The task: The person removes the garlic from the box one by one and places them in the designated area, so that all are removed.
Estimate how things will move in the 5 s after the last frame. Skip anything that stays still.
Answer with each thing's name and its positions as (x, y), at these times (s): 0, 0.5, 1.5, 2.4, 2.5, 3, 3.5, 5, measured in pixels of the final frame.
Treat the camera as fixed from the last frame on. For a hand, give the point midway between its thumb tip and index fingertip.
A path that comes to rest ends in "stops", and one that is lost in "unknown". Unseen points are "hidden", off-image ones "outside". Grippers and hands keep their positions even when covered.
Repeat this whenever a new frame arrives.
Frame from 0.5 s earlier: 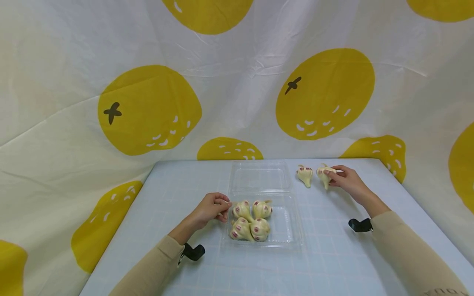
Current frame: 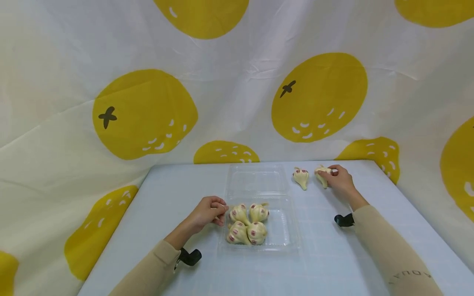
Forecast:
right hand: (326, 171) (323, 171) (322, 176) (328, 179) (328, 179) (324, 180) (313, 183) (278, 209)

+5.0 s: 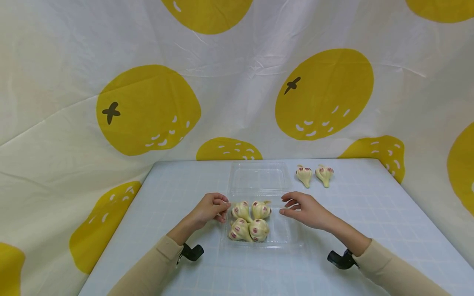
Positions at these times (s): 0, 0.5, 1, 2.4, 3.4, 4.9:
cream garlic bulb with purple marks: (261, 210) (261, 210) (258, 210) (261, 203) (279, 194) (327, 181)
right hand: (281, 207) (270, 215) (260, 215) (260, 204) (279, 195) (329, 180)

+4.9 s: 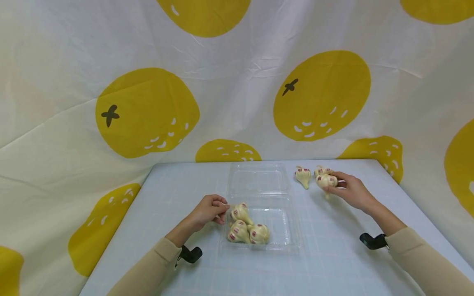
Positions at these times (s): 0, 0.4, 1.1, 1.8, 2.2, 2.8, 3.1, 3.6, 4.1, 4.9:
cream garlic bulb with purple marks: (326, 182) (335, 178) (344, 174) stops
right hand: (327, 181) (335, 177) (345, 172) (343, 173) (343, 172) (347, 174) (349, 174) (353, 175) (355, 168) (297, 192)

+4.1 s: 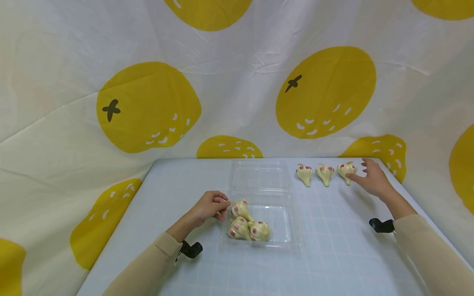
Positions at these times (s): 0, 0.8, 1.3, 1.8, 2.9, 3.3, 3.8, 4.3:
right hand: (358, 167) (298, 190) (273, 207) (256, 215) (240, 208) stops

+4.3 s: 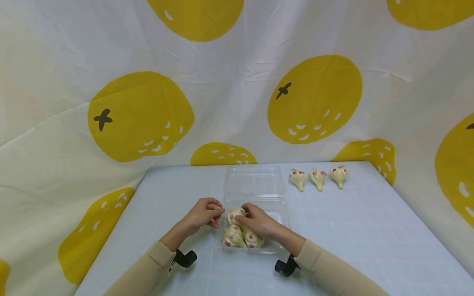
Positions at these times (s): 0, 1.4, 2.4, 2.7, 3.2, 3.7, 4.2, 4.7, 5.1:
cream garlic bulb with purple marks: (237, 217) (244, 208) (267, 198) (279, 193) (298, 193) (304, 198) stops
right hand: (237, 216) (243, 209) (267, 198) (280, 195) (300, 194) (307, 199) stops

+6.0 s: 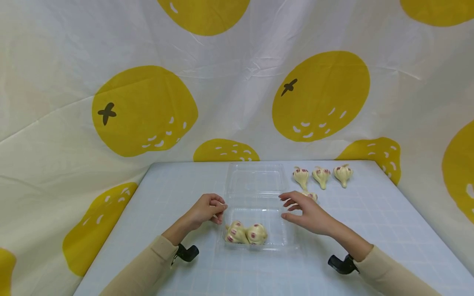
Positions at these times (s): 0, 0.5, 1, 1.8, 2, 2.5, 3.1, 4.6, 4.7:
cream garlic bulb with purple marks: (257, 234) (257, 234) (257, 235) (255, 229) (254, 229) (253, 230) (255, 231) (304, 197) (309, 196)
right hand: (280, 209) (261, 227) (255, 240) (255, 232) (255, 232) (253, 233) (252, 235) (302, 198) (308, 196)

